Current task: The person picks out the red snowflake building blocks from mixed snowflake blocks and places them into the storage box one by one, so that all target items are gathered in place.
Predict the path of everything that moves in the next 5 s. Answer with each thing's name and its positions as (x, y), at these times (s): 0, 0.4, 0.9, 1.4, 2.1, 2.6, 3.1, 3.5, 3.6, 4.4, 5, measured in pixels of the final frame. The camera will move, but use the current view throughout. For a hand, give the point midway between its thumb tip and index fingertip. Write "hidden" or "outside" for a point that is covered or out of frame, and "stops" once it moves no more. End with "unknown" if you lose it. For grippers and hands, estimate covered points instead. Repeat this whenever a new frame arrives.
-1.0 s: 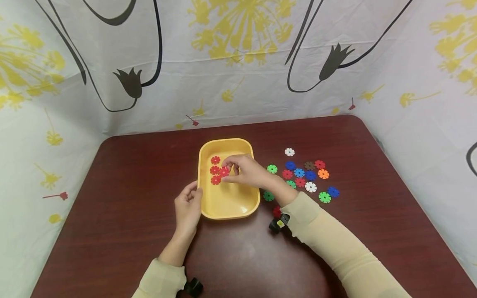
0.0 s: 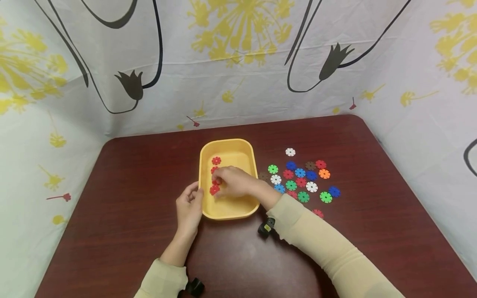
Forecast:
right hand: (218, 189) (219, 177) (234, 165) (245, 162) (262, 160) (275, 160) (285, 159) (296, 159) (298, 158) (314, 156) (322, 160)

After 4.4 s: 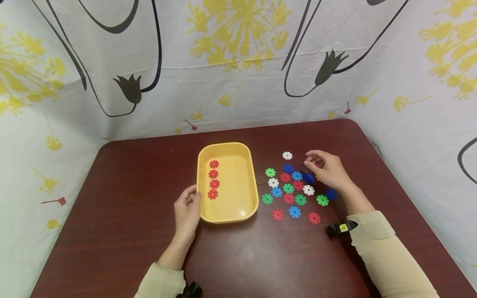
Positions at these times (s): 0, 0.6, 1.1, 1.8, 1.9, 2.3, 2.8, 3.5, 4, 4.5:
red snowflake block: hidden hidden (317, 167) (319, 164) (319, 164) (317, 160) (306, 156) (288, 161) (278, 165) (269, 167)
right hand: (310, 159) (318, 163) (322, 168) (324, 164) (323, 165) (321, 162) (309, 158) (291, 163) (281, 167) (271, 170)

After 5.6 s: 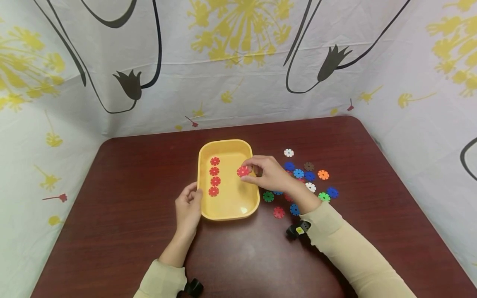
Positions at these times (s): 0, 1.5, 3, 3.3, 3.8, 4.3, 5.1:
red snowflake block: (243, 171) (216, 201) (217, 205) stops
right hand: (246, 175) (219, 203) (244, 179) (252, 179) (262, 181) (270, 191) (278, 215)

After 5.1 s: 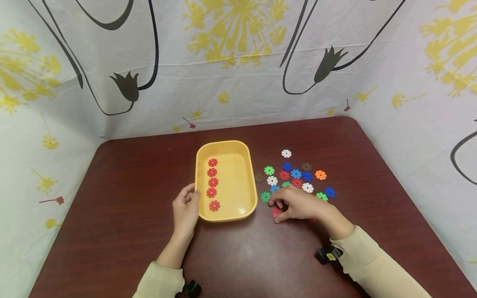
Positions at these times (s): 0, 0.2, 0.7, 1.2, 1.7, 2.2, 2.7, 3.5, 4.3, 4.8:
red snowflake block: (277, 213) (277, 213) (276, 212) (278, 212) (273, 198) (264, 180) (253, 171) (236, 159) (222, 153) (225, 161)
right hand: (276, 215) (277, 217) (278, 216) (279, 216) (275, 204) (265, 183) (254, 173) (238, 160) (223, 154) (227, 149)

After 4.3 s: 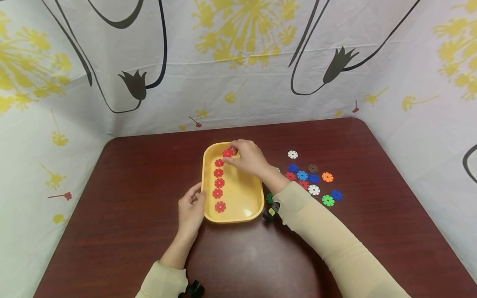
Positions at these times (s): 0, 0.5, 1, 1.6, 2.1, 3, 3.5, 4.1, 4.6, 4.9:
right hand: (229, 154) (234, 149) (248, 151) (263, 155) (272, 159) (290, 170) (294, 177) (293, 178) stops

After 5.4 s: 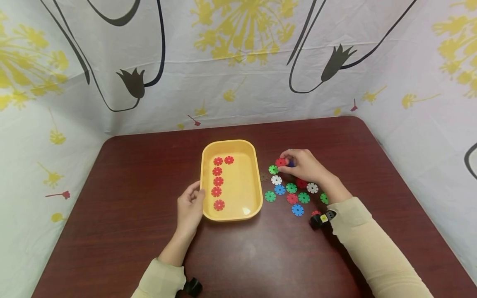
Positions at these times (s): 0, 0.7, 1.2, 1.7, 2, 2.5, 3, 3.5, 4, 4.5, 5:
red snowflake block: (281, 163) (265, 155) (246, 155) (236, 156) (232, 155) (229, 167) stops
right hand: (283, 165) (267, 159) (249, 157) (238, 158) (234, 158) (232, 157) (243, 153) (257, 157) (269, 163) (277, 172) (286, 186)

